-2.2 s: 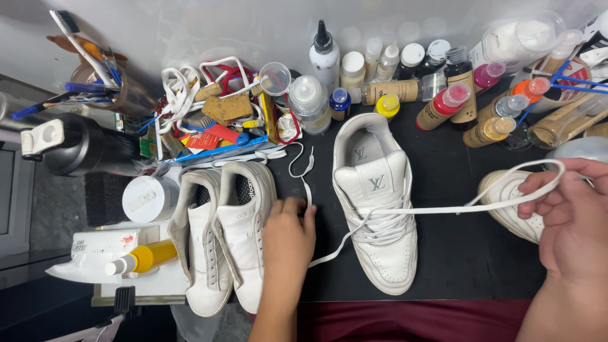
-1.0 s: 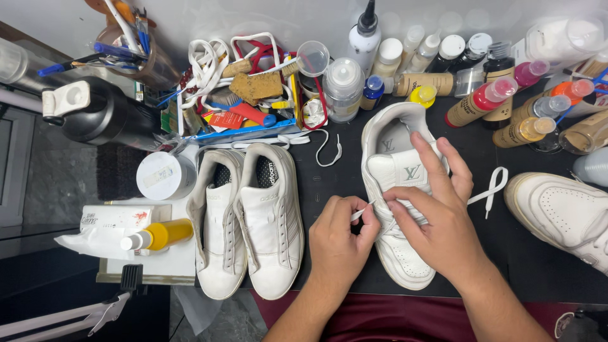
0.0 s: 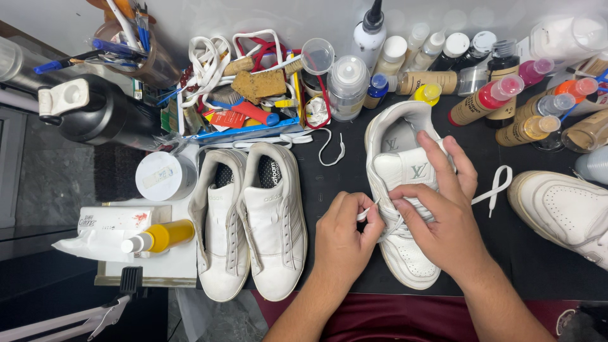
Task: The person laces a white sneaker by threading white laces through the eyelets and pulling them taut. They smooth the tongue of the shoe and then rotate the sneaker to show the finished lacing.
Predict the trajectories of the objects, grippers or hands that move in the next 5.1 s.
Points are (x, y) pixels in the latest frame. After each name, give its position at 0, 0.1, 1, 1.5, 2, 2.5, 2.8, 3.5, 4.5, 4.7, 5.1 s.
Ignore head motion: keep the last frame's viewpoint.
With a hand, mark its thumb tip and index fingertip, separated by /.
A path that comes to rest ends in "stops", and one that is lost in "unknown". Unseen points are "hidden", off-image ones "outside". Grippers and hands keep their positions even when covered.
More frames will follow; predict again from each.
white flat shoelace: (402, 213) (403, 213) (398, 212) (399, 215) (404, 217) (411, 209) (413, 212) (418, 215) stops
left hand: (376, 209)/(369, 206) (382, 211)/(372, 206) (367, 204)/(382, 187) (375, 203)/(383, 188) (378, 201)/(384, 189) (375, 201)/(381, 191) (377, 198)/(385, 190) (429, 175)/(418, 147) (446, 165)/(433, 149) (449, 164)/(436, 150) (404, 183)/(404, 171)
right hand: (395, 207)/(394, 199) (395, 207)/(394, 199) (393, 206)/(394, 195) (393, 205)/(395, 196) (390, 205)/(392, 197) (595, 181)/(599, 182) outside (438, 220)/(455, 200) (478, 208)/(494, 217) (495, 211)/(497, 210) (473, 201)/(476, 200)

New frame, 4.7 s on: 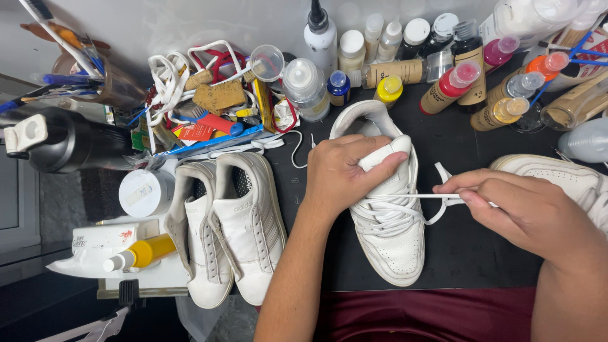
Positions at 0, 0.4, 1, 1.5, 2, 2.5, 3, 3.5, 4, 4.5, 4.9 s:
left hand: (404, 156)/(392, 142) (360, 181)/(358, 169) (363, 177)/(363, 146) (366, 171)/(371, 149) (394, 168)/(375, 155) (379, 208)/(365, 196) (373, 205)/(358, 197) (394, 214)/(392, 202) (222, 216)/(198, 197) (366, 218)/(346, 194) (410, 211)/(408, 184)
right hand: (462, 198)/(465, 197) (440, 190)/(443, 189) (396, 220)/(407, 204) (423, 201)/(416, 192) (426, 196)/(419, 190) (439, 190)/(418, 180) (409, 192)/(393, 177) (437, 236)/(451, 196) (446, 181)/(460, 161) (476, 188)/(483, 187) (443, 240)/(443, 234)

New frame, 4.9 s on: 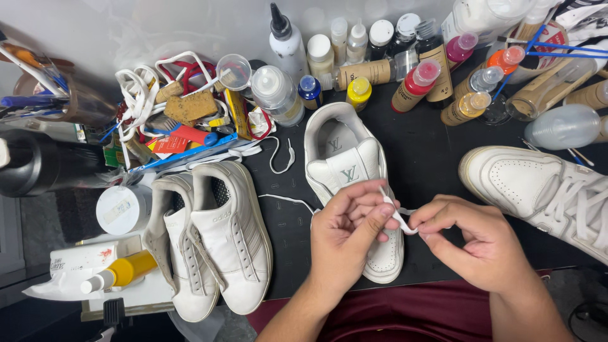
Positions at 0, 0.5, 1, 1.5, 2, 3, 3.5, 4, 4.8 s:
white flat shoelace: (371, 209) (369, 205) (379, 210) (385, 212) (386, 209) (358, 208) (355, 206) (366, 210) (359, 207)
left hand: (387, 210)/(384, 183) (403, 215)/(389, 211) (373, 204)/(373, 184) (379, 200)/(378, 183) (377, 198)/(377, 179) (237, 210)/(243, 207) (123, 226)/(120, 222) (362, 193)/(350, 181) (329, 180)/(322, 180)
right hand: (424, 237)/(423, 230) (412, 213)/(400, 207) (404, 189)/(401, 179) (396, 192)/(401, 184) (398, 184)/(399, 177) (389, 179)/(379, 172) (385, 176)/(377, 172) (381, 180)/(359, 150) (341, 168)/(351, 160)

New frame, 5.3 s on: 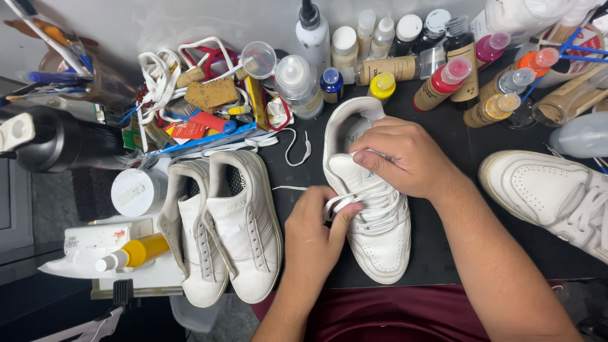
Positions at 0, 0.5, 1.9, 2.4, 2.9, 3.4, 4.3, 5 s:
white flat shoelace: (368, 205) (379, 201) (377, 201) (381, 205) (380, 205) (371, 207) (369, 205) (367, 209)
left hand: (360, 204)/(336, 204) (383, 197)/(370, 224) (335, 171)/(324, 154) (369, 201)/(361, 192) (365, 205)/(357, 195) (345, 212)/(343, 173) (373, 215)/(345, 174) (342, 219)/(346, 228)
right hand: (354, 161)/(355, 155) (346, 173)/(357, 155) (395, 168)/(383, 149) (394, 188)/(388, 183) (399, 186)/(393, 182) (375, 188)/(366, 172) (367, 183)/(366, 177) (356, 213)/(379, 202)

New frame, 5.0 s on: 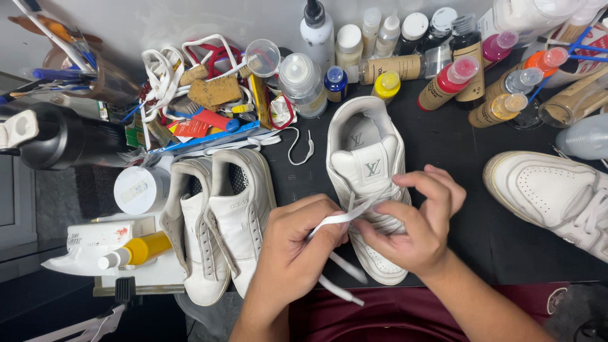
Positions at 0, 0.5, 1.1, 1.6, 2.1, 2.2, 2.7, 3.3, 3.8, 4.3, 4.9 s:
white flat shoelace: (366, 211) (375, 205) (376, 209) (365, 216) (366, 217) (367, 217) (366, 215) (365, 214) (372, 211) (384, 204) (387, 207)
left hand: (341, 220)/(344, 229) (239, 192)/(258, 194) (339, 215)/(327, 197) (335, 206)/(333, 200) (339, 203)/(332, 203) (342, 203)/(334, 203) (340, 196)/(334, 178) (344, 195)/(338, 179) (334, 197)/(344, 180) (323, 193)/(340, 179) (367, 206)/(362, 191)
right hand: (354, 214)/(377, 203) (523, 172)/(487, 181) (480, 181)/(506, 183) (358, 199)/(357, 191) (356, 200)/(355, 192) (356, 200)/(355, 192) (355, 201)/(351, 188) (355, 199)/(354, 187) (389, 184)/(388, 179) (561, 155)/(566, 149) (419, 194)/(426, 168)

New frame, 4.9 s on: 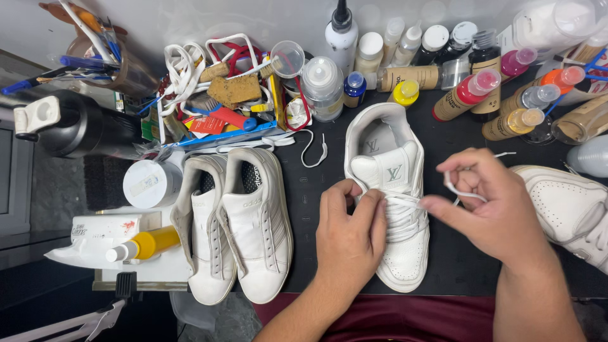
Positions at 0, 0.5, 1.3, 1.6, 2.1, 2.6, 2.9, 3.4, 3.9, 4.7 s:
white flat shoelace: (401, 210) (400, 208) (396, 206) (398, 202) (415, 205) (425, 203) (421, 208) (398, 209) (416, 210) (420, 211)
left hand: (383, 208)/(379, 193) (376, 210)/(368, 199) (371, 196)/(367, 186) (374, 192)/(372, 173) (401, 201)/(384, 171) (443, 216)/(443, 186) (433, 212)/(427, 205) (314, 214)/(299, 206) (413, 196)/(416, 182) (415, 193)/(417, 176)
right hand: (434, 198)/(442, 174) (426, 195)/(428, 183) (427, 173)/(439, 170) (451, 168)/(453, 163) (447, 172)/(448, 164) (475, 163)/(489, 154) (465, 173)/(474, 162) (455, 172)/(469, 162) (437, 190)/(431, 178) (438, 192)/(439, 177)

